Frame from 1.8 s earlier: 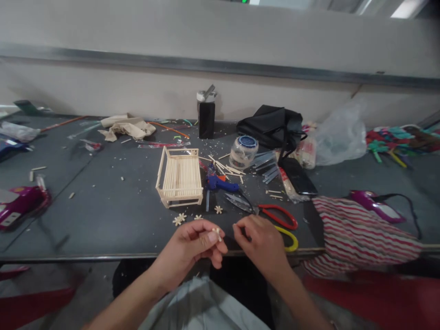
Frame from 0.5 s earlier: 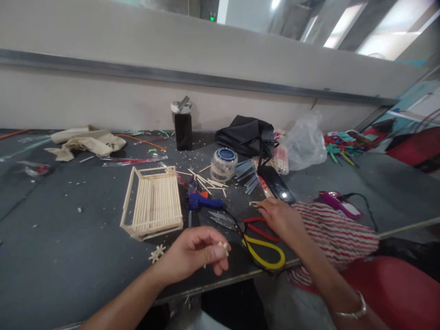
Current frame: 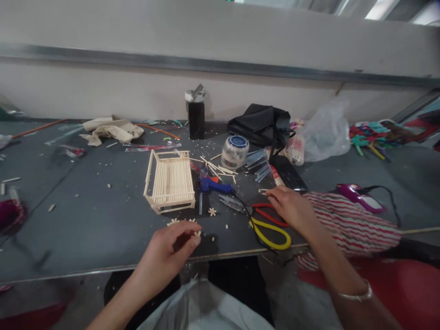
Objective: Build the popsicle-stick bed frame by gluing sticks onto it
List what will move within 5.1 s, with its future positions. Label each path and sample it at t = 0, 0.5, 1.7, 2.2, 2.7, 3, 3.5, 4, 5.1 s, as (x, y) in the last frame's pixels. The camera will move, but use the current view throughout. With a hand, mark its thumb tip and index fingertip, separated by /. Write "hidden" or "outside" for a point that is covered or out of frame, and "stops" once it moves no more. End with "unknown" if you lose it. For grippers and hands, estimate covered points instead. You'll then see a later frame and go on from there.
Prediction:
small wooden flower ornament: (197, 234) (193, 238) (189, 242) stops
short wooden stick: (264, 191) (258, 215) (228, 257) (224, 253) (222, 241) (226, 251) (224, 250) (225, 250) (237, 261)
scissors with red and yellow handles: (256, 217) (256, 217) (254, 219) (302, 220) (273, 262) (246, 302) (247, 293) (245, 294) (252, 308)
left hand: (199, 236)/(202, 232) (192, 242)/(196, 236) (224, 261)/(226, 264) (220, 258)/(221, 263) (218, 250)/(217, 257) (221, 259)/(218, 271) (210, 247)/(217, 262) (219, 255)/(218, 269) (229, 280)/(231, 287)
right hand: (271, 196)/(267, 196) (256, 213)/(259, 214) (277, 227)/(259, 209) (316, 224)/(291, 205) unknown

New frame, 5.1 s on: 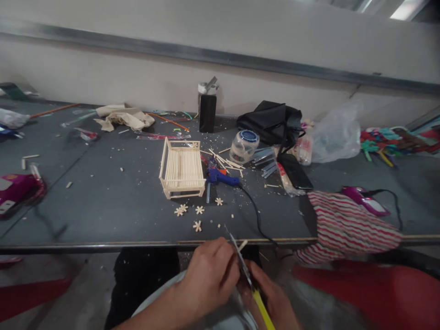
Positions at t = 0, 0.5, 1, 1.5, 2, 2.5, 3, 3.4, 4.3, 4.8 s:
short wooden stick: (242, 246) (244, 262) (163, 223) stops
scissors with red and yellow handles: (253, 288) (270, 276) (285, 264) (287, 217) (288, 220) stops
blue hot glue gun: (218, 177) (218, 177) (218, 177) (218, 177) (216, 174) (259, 159) (281, 213) (255, 242) (256, 246) (258, 247)
clear plastic wrapper with red strip: (206, 162) (206, 162) (206, 162) (206, 162) (206, 162) (225, 134) (237, 163) (220, 210) (218, 217) (220, 220)
left hand: (234, 261)/(235, 267) (234, 278)/(237, 283) (224, 249)/(228, 260) (189, 239)/(191, 241) (163, 244)/(166, 246) (186, 228)/(185, 232) (194, 229)/(197, 225) (197, 226)/(192, 228) (201, 228)/(195, 228) (200, 229)/(196, 229)

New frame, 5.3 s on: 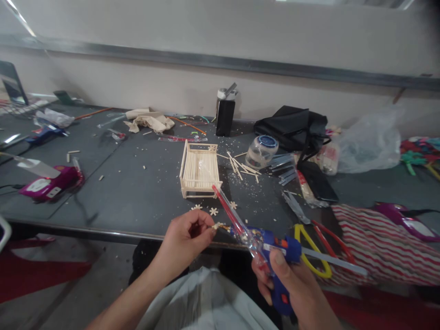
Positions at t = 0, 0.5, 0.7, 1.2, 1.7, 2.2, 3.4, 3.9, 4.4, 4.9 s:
small wooden flower ornament: (217, 225) (217, 226) (217, 226) (217, 226) (214, 222) (211, 213) (219, 223) (224, 229) (225, 231) (221, 223)
blue hot glue gun: (277, 254) (278, 255) (278, 256) (277, 255) (298, 250) (271, 222) (261, 206) stops
clear plastic wrapper with red strip: (237, 221) (238, 221) (238, 222) (237, 222) (246, 195) (243, 182) stops
left hand: (215, 230)/(211, 229) (214, 230)/(212, 230) (214, 230)/(212, 230) (211, 231)/(211, 232) (214, 226)/(208, 226) (209, 218)/(206, 219) (222, 227)/(214, 227) (224, 233)/(220, 230) (228, 233)/(223, 232) (222, 226)/(218, 223)
right hand: (269, 247)/(260, 270) (270, 245)/(262, 271) (271, 246)/(261, 269) (270, 248)/(263, 275) (283, 244)/(272, 249) (267, 225)/(272, 215) (245, 227)/(243, 232) (234, 229)/(232, 235) (233, 230)/(231, 238) (243, 228)/(237, 225)

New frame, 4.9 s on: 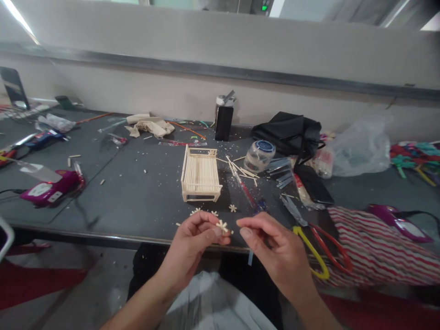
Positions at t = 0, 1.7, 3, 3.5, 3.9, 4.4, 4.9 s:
small wooden flower ornament: (222, 225) hidden (201, 157) (200, 166) stops
blue hot glue gun: (261, 207) (261, 207) (261, 207) (261, 207) (261, 207) (262, 220) (296, 194)
clear plastic wrapper with red strip: (245, 190) (245, 190) (245, 190) (245, 190) (245, 190) (245, 190) (263, 169)
left hand: (223, 229)/(219, 225) (184, 155)/(181, 153) (181, 154)/(178, 159) (178, 156)/(177, 163) (175, 155)/(171, 166) (183, 160)/(181, 155) (187, 157)/(189, 148)
right hand: (243, 230)/(237, 227) (253, 185)/(244, 171) (203, 157)/(202, 160) (205, 164)/(202, 168) (241, 182)/(240, 179) (272, 234)/(272, 219) (296, 205)/(286, 205)

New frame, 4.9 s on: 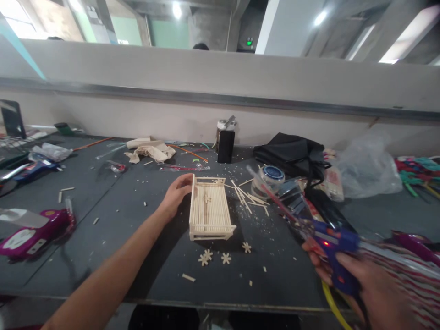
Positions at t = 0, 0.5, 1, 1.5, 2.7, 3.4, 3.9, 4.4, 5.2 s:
blue hot glue gun: (334, 246) (365, 289) (344, 255) (326, 226) (227, 188) (220, 184) stops
clear plastic wrapper with red strip: (278, 202) (305, 258) outside (117, 315) (177, 182) (173, 180) stops
left hand: (193, 188)/(194, 176) (254, 225)/(294, 218) (251, 264)/(301, 267) (133, 288)/(154, 266) (200, 190)/(204, 180) (196, 191)/(201, 185) stops
right hand: (328, 251)/(313, 246) (351, 291)/(324, 286) unknown

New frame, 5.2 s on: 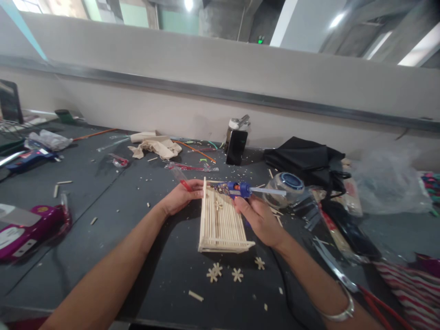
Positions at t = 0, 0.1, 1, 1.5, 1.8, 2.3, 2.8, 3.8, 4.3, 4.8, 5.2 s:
small wooden flower ornament: (219, 206) (219, 206) (219, 206) (219, 206) (219, 206) (219, 206) (219, 206) (230, 185) (216, 178) (211, 183) (210, 183)
blue hot glue gun: (239, 192) (239, 192) (240, 193) (263, 213) (278, 227) (283, 245) (279, 245) (283, 248) stops
clear plastic wrapper with red strip: (181, 180) (182, 180) (182, 180) (180, 180) (169, 172) (198, 181) hidden hidden hidden hidden hidden
left hand: (206, 195)/(209, 187) (206, 195)/(209, 186) (206, 195)/(205, 188) (206, 196)/(206, 189) (193, 185)/(195, 180) (189, 179)/(185, 169) (202, 193)/(211, 185) (209, 195)/(214, 189) (208, 193)/(213, 186) stops
right hand: (237, 197)/(240, 214) (238, 197)/(240, 213) (238, 198)/(234, 209) (259, 219)/(248, 220) (275, 236)/(277, 219) (287, 252)/(284, 238) (286, 243)/(282, 231) (230, 186)/(233, 186) (218, 179)/(218, 177) (214, 182)/(211, 180) (214, 181)/(209, 180)

